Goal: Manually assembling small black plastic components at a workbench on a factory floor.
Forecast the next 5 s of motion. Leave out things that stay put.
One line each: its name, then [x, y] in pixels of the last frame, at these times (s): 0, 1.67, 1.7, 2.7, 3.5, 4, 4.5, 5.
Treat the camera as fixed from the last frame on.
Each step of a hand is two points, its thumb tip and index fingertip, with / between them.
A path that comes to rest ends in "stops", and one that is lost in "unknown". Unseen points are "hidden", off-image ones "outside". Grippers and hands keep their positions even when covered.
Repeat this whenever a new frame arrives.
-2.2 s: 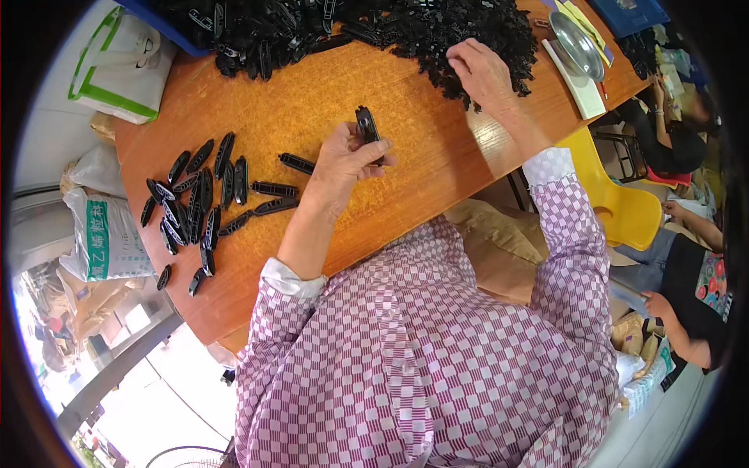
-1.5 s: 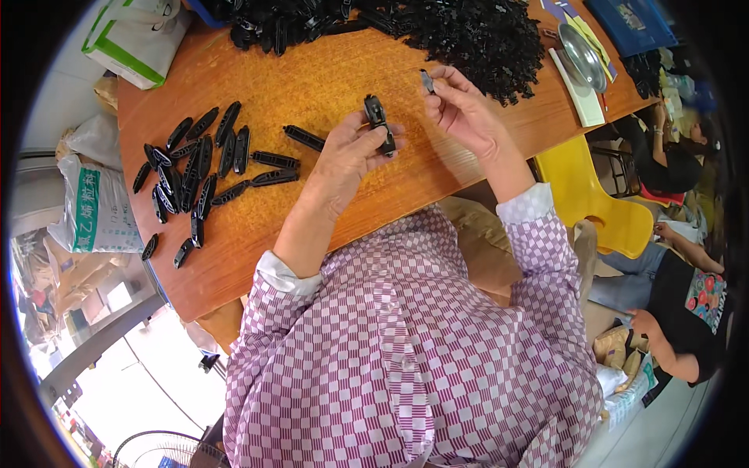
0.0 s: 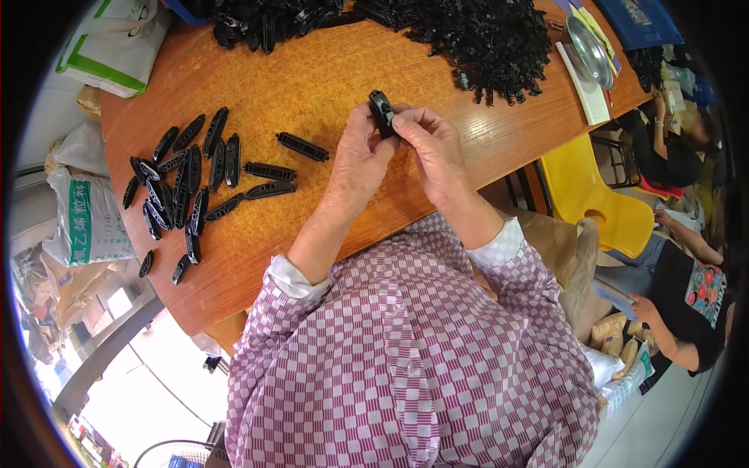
black oblong plastic housing: [382, 113] [338, 129] stops
black oblong plastic housing: [339, 20] [351, 26] [355, 30] [448, 192] [444, 177] [403, 113] [398, 116] [398, 121]
small black plastic insert: hidden [462, 50] [462, 53] [452, 172] [445, 162] hidden hidden hidden
left hand: [396, 140]/[390, 106] [336, 37]/[345, 24] [339, 44]/[345, 30] [431, 161]/[454, 163] [437, 168]/[441, 160] [405, 144]/[391, 107] [391, 132]/[394, 108] [389, 148]/[391, 120]
right hand: [396, 122]/[396, 119] [467, 36]/[457, 31] [469, 41]/[458, 33] [467, 164]/[462, 160] [458, 160]/[452, 157] [414, 139]/[418, 128] [417, 125]/[412, 125] [411, 135]/[407, 138]

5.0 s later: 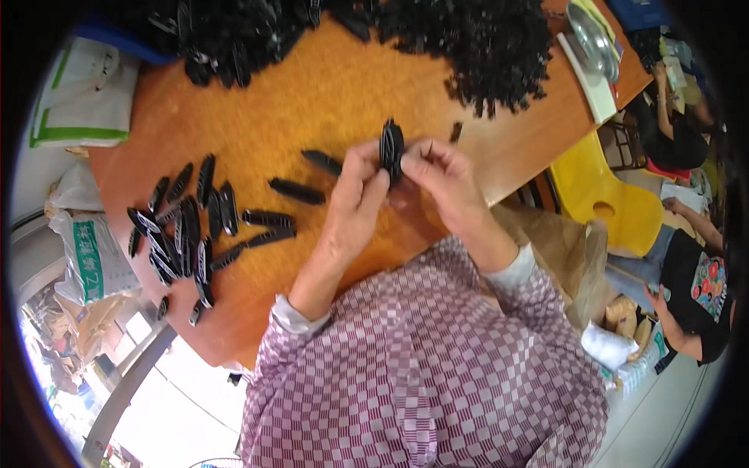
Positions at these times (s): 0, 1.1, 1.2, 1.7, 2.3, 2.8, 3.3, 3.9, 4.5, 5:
black oblong plastic housing: [391, 151] [323, 124] stops
black oblong plastic housing: [351, 23] [351, 23] [367, 28] [359, 75] [429, 166] [447, 195] [437, 178] [415, 161] [389, 145] [367, 132]
small black plastic insert: [455, 132] [459, 135] [450, 131] [466, 125] [461, 173] hidden hidden hidden hidden hidden
small black plastic insert: hidden hidden hidden hidden hidden hidden hidden hidden [454, 78] [449, 101]
left hand: [385, 178]/[384, 146] [374, 78]/[371, 70] [365, 39]/[358, 31] [357, 83]/[346, 66] [435, 183]/[417, 143] [436, 209]/[434, 164] [431, 199]/[419, 149] [412, 181]/[424, 143] [418, 201]/[434, 176] [394, 160]/[396, 153]
right hand: [407, 164]/[403, 167] [469, 143]/[463, 123] [464, 140]/[458, 122] [467, 135]/[468, 130] [466, 174]/[463, 168] [461, 200]/[461, 192] [440, 185]/[436, 146] [452, 135]/[451, 120] [459, 88]/[465, 79] [461, 113]/[465, 108]

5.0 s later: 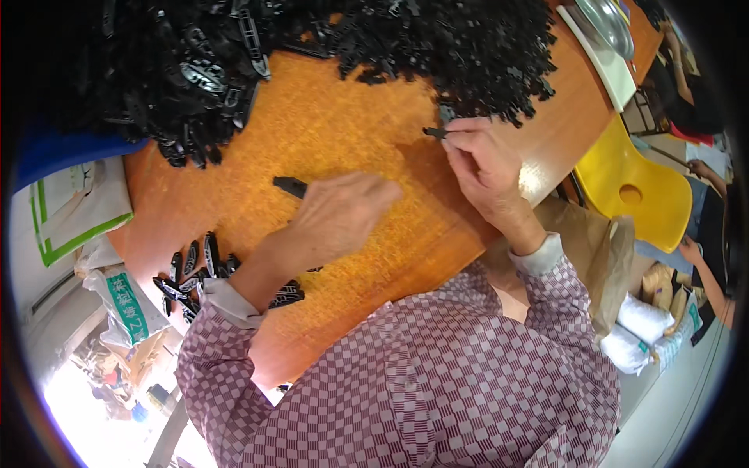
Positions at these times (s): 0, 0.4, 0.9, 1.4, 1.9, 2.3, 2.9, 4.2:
black oblong plastic housing: [348, 191] [330, 182] [330, 182] [330, 182] [330, 182] [330, 182] [330, 182] hidden
black oblong plastic housing: hidden hidden [262, 49] [421, 201] [457, 223] [455, 251] [465, 227] hidden
small black plastic insert: [435, 132] [433, 144] [434, 153] [463, 191] [472, 247] hidden hidden hidden
bunch of assembled black plastic pieces: [193, 275] [193, 275] [193, 275] [193, 275] [193, 275] [193, 275] [193, 275] [206, 293]
left hand: [384, 210]/[386, 201] [288, 40]/[256, 29] [287, 52]/[267, 41] [415, 209]/[424, 187] [446, 232]/[458, 205] [452, 244]/[461, 223] [469, 248]/[465, 199] [240, 211]/[229, 201]
right hand: [451, 143]/[454, 140] [455, 157]/[455, 154] [445, 160]/[445, 150] [470, 198]/[471, 194] [485, 247]/[487, 241] [479, 254]/[476, 248] [467, 245]/[461, 207] [460, 196]/[457, 191]

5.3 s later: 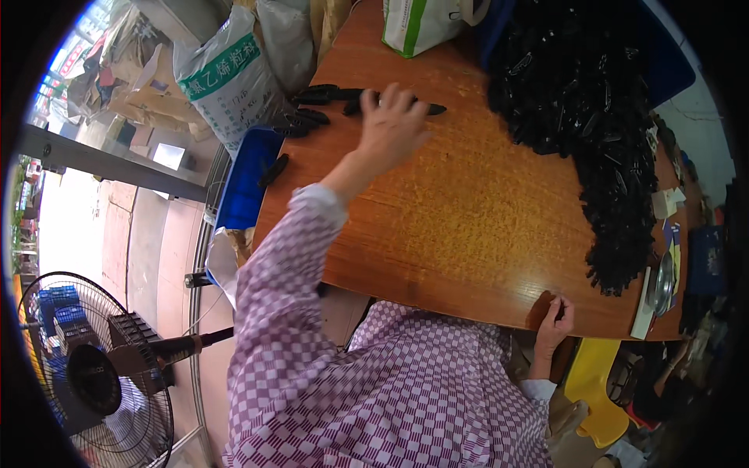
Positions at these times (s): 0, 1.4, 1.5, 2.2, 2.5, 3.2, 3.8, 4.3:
heap of black plastic housings: [568, 82] [560, 87] [561, 87] [540, 106] [542, 107] [525, 136] [549, 151] [549, 151]
heap of small black plastic inserts: [618, 213] [618, 213] [618, 213] [618, 213] [618, 213] [617, 244] [608, 260] [608, 260]
left hand: [420, 130]/[416, 107] [488, 98]/[479, 74] [489, 97]/[480, 74] [488, 89]/[481, 74] [467, 110]/[462, 99] [458, 170]/[453, 152] [560, 212]/[559, 201] [563, 242]/[560, 223]
right hand: [557, 299]/[557, 299] [634, 135]/[649, 147] [636, 135]/[649, 147] [602, 105]/[606, 116] [587, 102]/[590, 111] [622, 215]/[628, 212] [595, 258]/[600, 255] [582, 283]/[583, 280]

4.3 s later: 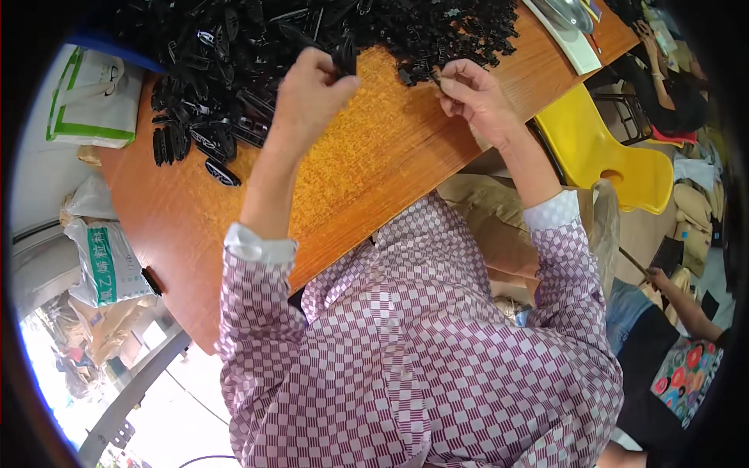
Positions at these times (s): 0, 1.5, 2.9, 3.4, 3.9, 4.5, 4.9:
black oblong plastic housing: [345, 63] [375, 162] hidden hidden [364, 177] [373, 176] [394, 171]
black oblong plastic housing: hidden hidden hidden hidden [378, 135] [383, 127] [413, 143]
small black plastic insert: hidden hidden [463, 73] [458, 103] [419, 121] [396, 133] hidden
left hand: [356, 83]/[336, 72] [399, 169]/[385, 142] [316, 45]/[325, 33] [297, 35]/[299, 23] [381, 143]/[373, 122] [394, 147]/[383, 123] [423, 175]/[403, 130]
right hand: [444, 84]/[443, 80] [397, 154]/[397, 147] [467, 81]/[470, 72] [470, 114]/[472, 109] [424, 135]/[430, 133] [403, 142]/[411, 138] [423, 156]/[414, 127]

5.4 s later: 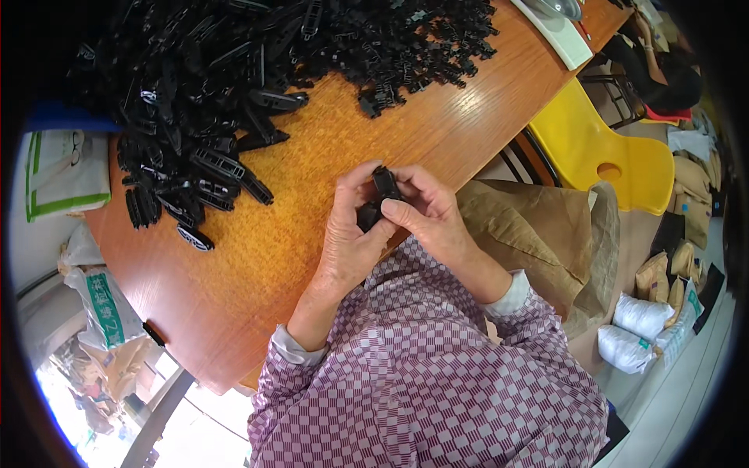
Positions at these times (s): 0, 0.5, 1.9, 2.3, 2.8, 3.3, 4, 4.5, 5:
black oblong plastic housing: [369, 214] hidden [168, 291] stops
black oblong plastic housing: [387, 187] [242, 268] [215, 292] stops
black oblong plastic housing: hidden hidden [335, 196] [349, 208] [367, 192] [345, 208] [328, 220] [314, 229] [329, 237]
black oblong plastic housing: hidden hidden [320, 136] [320, 136] [320, 136] [320, 136] [320, 115] [333, 179] [342, 192]
small black plastic insert: hidden [475, 84] [344, 199] hidden hidden hidden hidden hidden hidden
small black plastic insert: hidden hidden hidden hidden hidden hidden [375, 104] [349, 189] hidden
left hand: [398, 215]/[374, 161] [251, 272]/[244, 256] [319, 185]/[333, 183] [343, 199]/[350, 195] [377, 220]/[356, 162] [355, 230]/[338, 178] [312, 126]/[309, 115] [314, 164]/[331, 153] [329, 172]/[349, 166]
right hand: [386, 206]/[379, 178] [463, 88]/[474, 73] [359, 198]/[356, 190] [363, 206]/[344, 189] [369, 204]/[358, 168] [381, 149]/[374, 124] [379, 101]/[380, 99] [366, 183]/[360, 175] [364, 194]/[363, 184]

